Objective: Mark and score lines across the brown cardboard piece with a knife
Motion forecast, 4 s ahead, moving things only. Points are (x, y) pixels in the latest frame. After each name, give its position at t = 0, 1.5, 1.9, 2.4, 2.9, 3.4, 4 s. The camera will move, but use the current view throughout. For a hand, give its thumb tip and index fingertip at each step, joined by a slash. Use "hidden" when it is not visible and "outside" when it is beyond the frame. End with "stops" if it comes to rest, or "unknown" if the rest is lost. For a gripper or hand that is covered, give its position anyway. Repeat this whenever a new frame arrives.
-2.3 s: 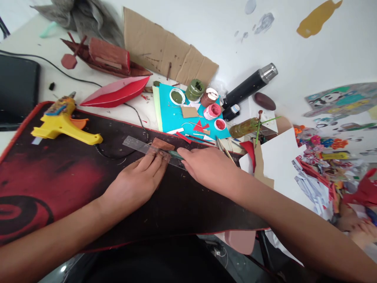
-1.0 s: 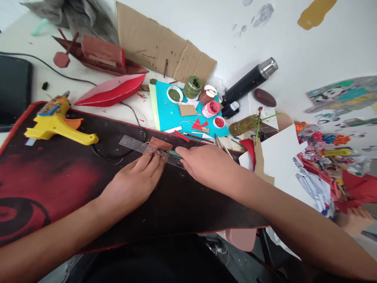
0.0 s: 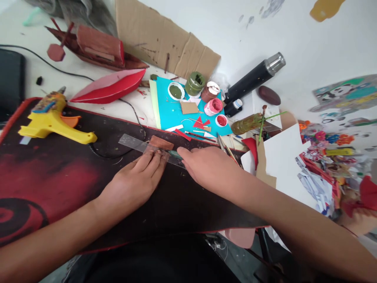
green and black utility knife: (177, 155) (179, 156) (180, 156) (180, 156) (181, 156) (182, 156) (187, 156)
right hand: (189, 159)/(184, 157) (191, 161)/(186, 158) (192, 161)/(186, 157) (192, 161)/(186, 158) (193, 161)/(188, 158) (192, 161)/(188, 156) (183, 165)/(183, 155)

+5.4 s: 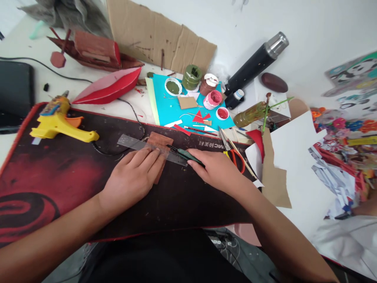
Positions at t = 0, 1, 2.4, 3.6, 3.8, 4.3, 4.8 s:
green and black utility knife: (187, 156) (184, 154) (182, 152) (176, 149) (175, 149) (173, 148) (180, 151)
right hand: (190, 162)/(185, 154) (188, 160)/(188, 155) (191, 157)/(190, 156) (182, 155)/(183, 153) (182, 154)/(183, 152) (184, 153)/(182, 151) (189, 156)/(190, 155)

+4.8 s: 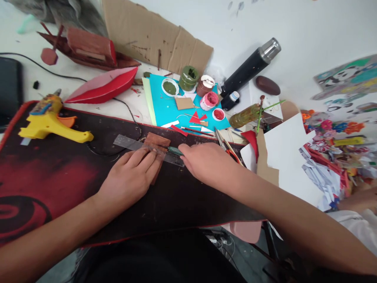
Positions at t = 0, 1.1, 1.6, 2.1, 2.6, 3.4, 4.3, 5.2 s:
green and black utility knife: (177, 152) (172, 149) (171, 149) (175, 150) (178, 153) (178, 161) (194, 175) (189, 166)
clear plastic ruler: (148, 150) (148, 150) (148, 150) (149, 151) (149, 150) (155, 159) (160, 168) (160, 161)
left hand: (153, 166)/(161, 155) (155, 166)/(163, 155) (153, 167)/(164, 157) (154, 166)/(163, 157) (153, 166)/(163, 156) (151, 157)/(156, 152) (147, 145)/(151, 130) (141, 171)/(154, 161)
right hand: (186, 157)/(187, 156) (179, 154)/(181, 153) (180, 153)/(179, 151) (185, 155)/(184, 154) (186, 156)/(186, 156) (177, 171)/(179, 158) (193, 186)/(194, 175) (189, 175)/(191, 166)

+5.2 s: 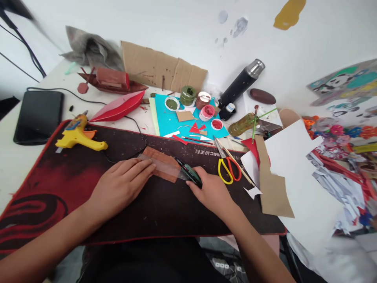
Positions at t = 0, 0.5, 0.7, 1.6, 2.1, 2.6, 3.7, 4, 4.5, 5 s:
green and black utility knife: (190, 173) (192, 172) (192, 173) (195, 174) (194, 174) (195, 174) (182, 162) (177, 160) (173, 160) (168, 157)
left hand: (145, 176)/(156, 167) (145, 174)/(156, 165) (146, 173)/(156, 164) (144, 175)/(160, 158) (145, 173)/(162, 157) (146, 173)/(161, 156) (142, 174)/(157, 164) stops
right hand: (190, 182)/(192, 173) (190, 182)/(192, 174) (191, 182)/(193, 175) (192, 181)/(194, 175) (192, 181)/(194, 174) (193, 182)/(194, 175) (182, 168)/(178, 159) (178, 166)/(173, 159) (178, 166)/(175, 160) (179, 163)/(177, 161)

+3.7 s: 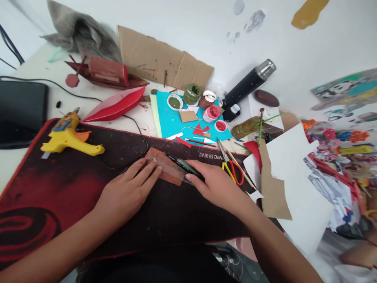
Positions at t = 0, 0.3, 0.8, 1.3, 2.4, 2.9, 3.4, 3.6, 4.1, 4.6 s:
green and black utility knife: (187, 167) (181, 165) (177, 164) (172, 162) (173, 162) (174, 162) (175, 163) (175, 163) stops
right hand: (188, 174)/(182, 164) (183, 172)/(177, 164) (183, 172)/(179, 165) (184, 169)/(182, 166) (182, 169)/(181, 166) (185, 170)/(183, 167) stops

